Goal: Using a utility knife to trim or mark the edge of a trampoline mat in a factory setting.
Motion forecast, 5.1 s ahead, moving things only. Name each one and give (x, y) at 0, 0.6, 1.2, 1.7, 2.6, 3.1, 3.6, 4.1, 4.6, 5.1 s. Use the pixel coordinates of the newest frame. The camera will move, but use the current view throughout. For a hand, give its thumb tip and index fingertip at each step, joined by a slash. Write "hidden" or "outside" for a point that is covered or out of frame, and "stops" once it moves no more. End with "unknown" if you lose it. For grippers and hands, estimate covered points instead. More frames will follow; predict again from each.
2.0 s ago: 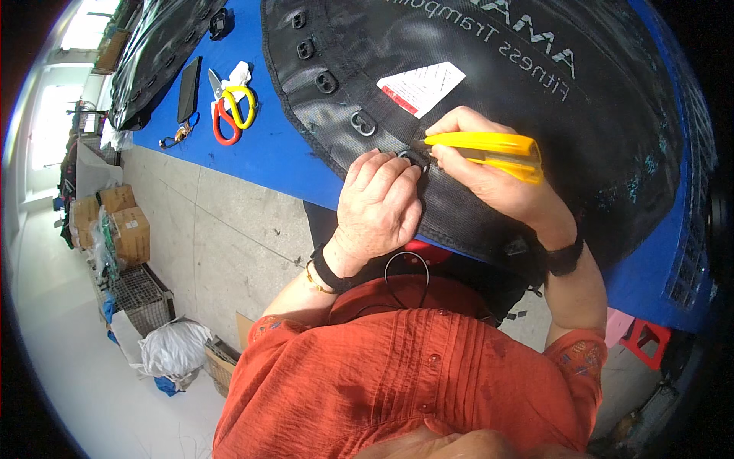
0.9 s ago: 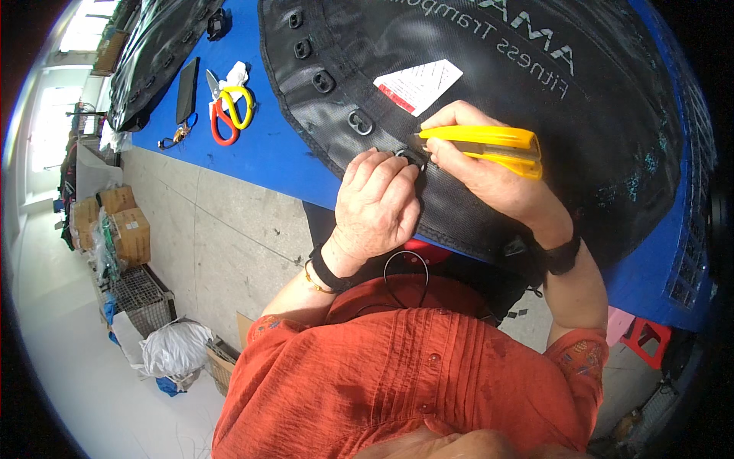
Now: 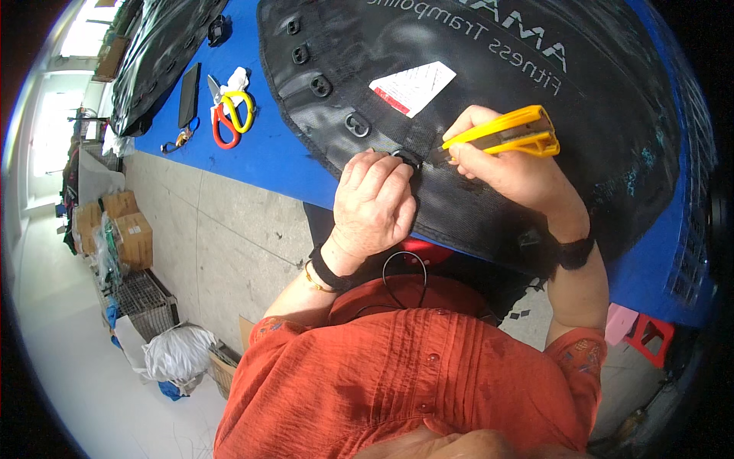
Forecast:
yellow utility knife: (502, 131) (512, 118) (617, 215) (607, 236) (611, 255) (540, 219) (481, 178) (475, 173) stops
left hand: (403, 188)/(409, 170) (402, 184)/(410, 165) (408, 176)/(418, 144) (409, 174)/(416, 144) (407, 185)/(421, 158) (406, 193)/(418, 162) stops
right hand: (454, 154)/(454, 146) (463, 132)/(461, 130) (603, 189)/(599, 171) (600, 209)/(598, 192) (615, 239)/(610, 215) (515, 202)/(512, 174) (441, 165)/(444, 144) (433, 166)/(431, 148) (430, 166)/(427, 145) (437, 165)/(435, 147)

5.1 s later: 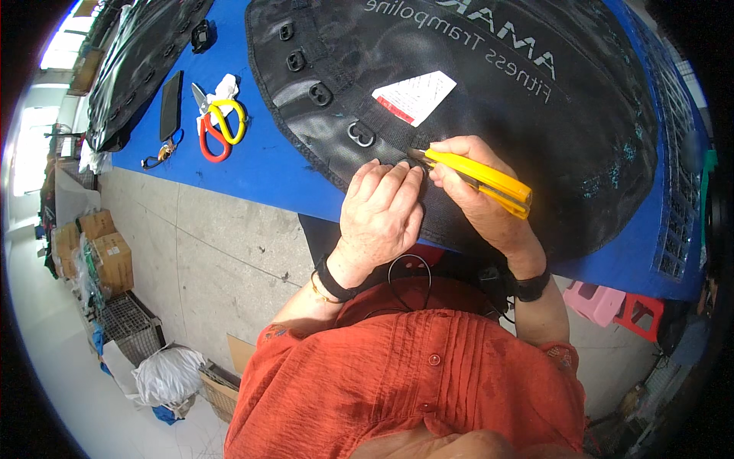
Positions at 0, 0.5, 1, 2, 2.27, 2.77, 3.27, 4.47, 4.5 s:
yellow utility knife: (477, 177) (494, 185) (476, 178) (483, 186) (491, 191) (475, 180) (470, 182) (496, 189) (491, 187)
right hand: (440, 171)/(438, 154) (451, 183)/(452, 166) (438, 171)/(434, 151) (447, 178)/(445, 158) (454, 182)/(452, 163) (439, 173)/(434, 150) (434, 172)/(431, 151) (453, 180)/(455, 159) (448, 180)/(450, 159)

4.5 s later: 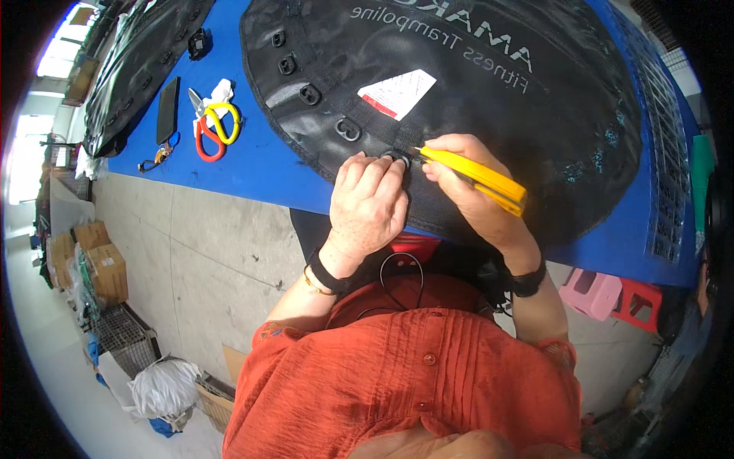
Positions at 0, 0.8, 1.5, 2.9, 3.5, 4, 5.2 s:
yellow utility knife: (475, 174) (456, 170) (546, 201) (546, 236) (555, 245) (568, 234) (497, 147)
small black plastic hook: (397, 158) (397, 158) (397, 161) (374, 161) (380, 160) (394, 159) (395, 176)
left hand: (399, 188)/(402, 160) (398, 188)/(404, 162) (395, 185)/(402, 164) (364, 175)/(370, 159) (371, 176)/(379, 151) (387, 178)/(396, 156) (391, 189)/(396, 169)
right hand: (433, 170)/(433, 150) (422, 163)/(419, 145) (524, 176)/(532, 155) (537, 211)/(553, 193) (538, 221)/(554, 202) (555, 201)/(567, 185) (523, 164)/(532, 139)

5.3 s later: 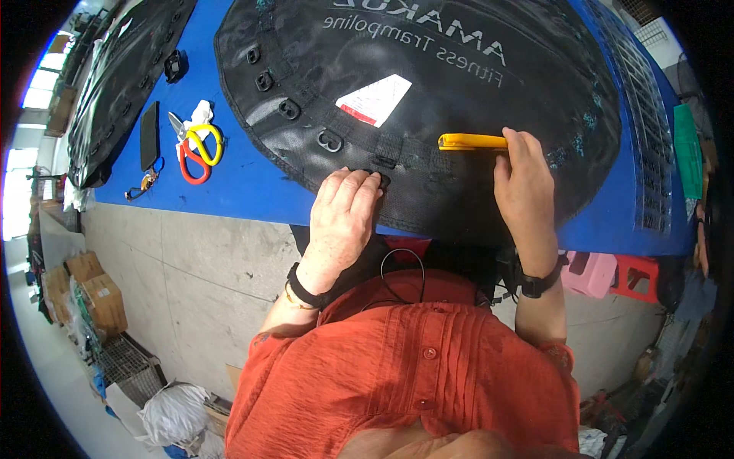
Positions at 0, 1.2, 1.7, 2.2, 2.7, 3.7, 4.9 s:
small black plastic hook: (380, 181) (437, 194) (446, 204) (442, 203) (432, 199) (430, 210) (417, 205)
left hand: (376, 194)/(378, 174) (432, 205)/(428, 191) (442, 216)/(435, 201) (430, 213)/(425, 203) (412, 201)/(417, 201) (410, 198)/(421, 200) (409, 204)/(410, 203)
right hand: (504, 156)/(510, 130) (450, 200)/(450, 189) (460, 207)/(461, 196) (446, 209)/(448, 196) (440, 210)/(439, 187) (440, 216)/(437, 201) (429, 206)/(426, 198)

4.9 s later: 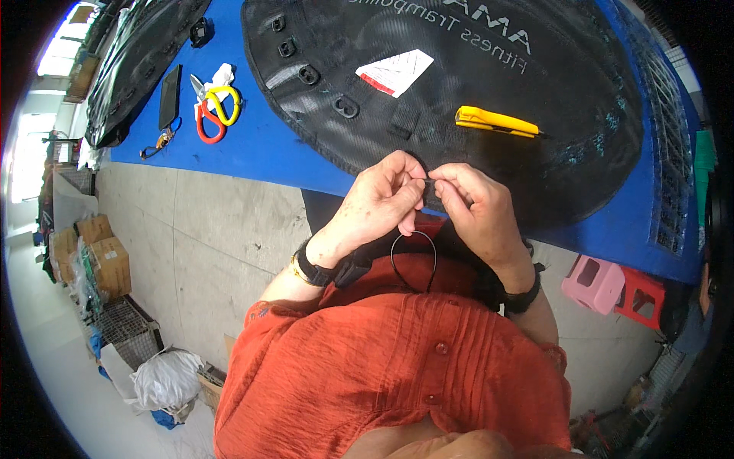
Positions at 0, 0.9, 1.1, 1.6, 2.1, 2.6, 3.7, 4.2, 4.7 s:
right hand: (441, 184)/(439, 175) (439, 182)/(438, 174) (441, 183)/(439, 174) (442, 184)/(439, 176) (441, 180)/(435, 164) (430, 190)/(429, 153) (428, 192)/(429, 149) (429, 192)/(429, 151) (432, 185)/(431, 161)

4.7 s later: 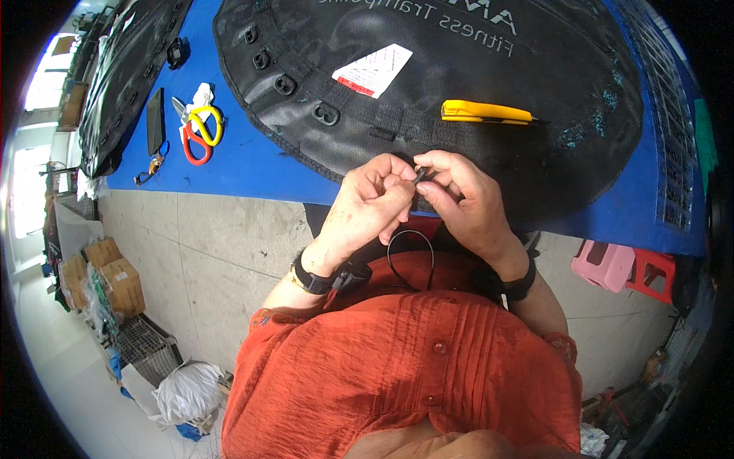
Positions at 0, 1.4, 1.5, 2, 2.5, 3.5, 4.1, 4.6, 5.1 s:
yellow utility knife: (487, 112) (495, 114) (492, 119) (511, 103) (487, 6) (507, 21) stops
small black plastic hook: (422, 176) (425, 162) (437, 144) outside (433, 7) (451, 26) (459, 37) stops
left hand: (406, 182)/(413, 181) (412, 173)/(409, 169) (423, 153)/(421, 151) (451, 2)/(452, 5) (421, 12)/(423, 13) (444, 33)/(443, 36) (448, 40)/(448, 38) stops
right hand: (424, 185)/(421, 160) (468, 137)/(473, 97) (468, 135)/(471, 94) (493, 122)/(485, 95) (485, 29)/(471, 6) (476, 42)/(471, 17) (462, 46)/(461, 28) stops

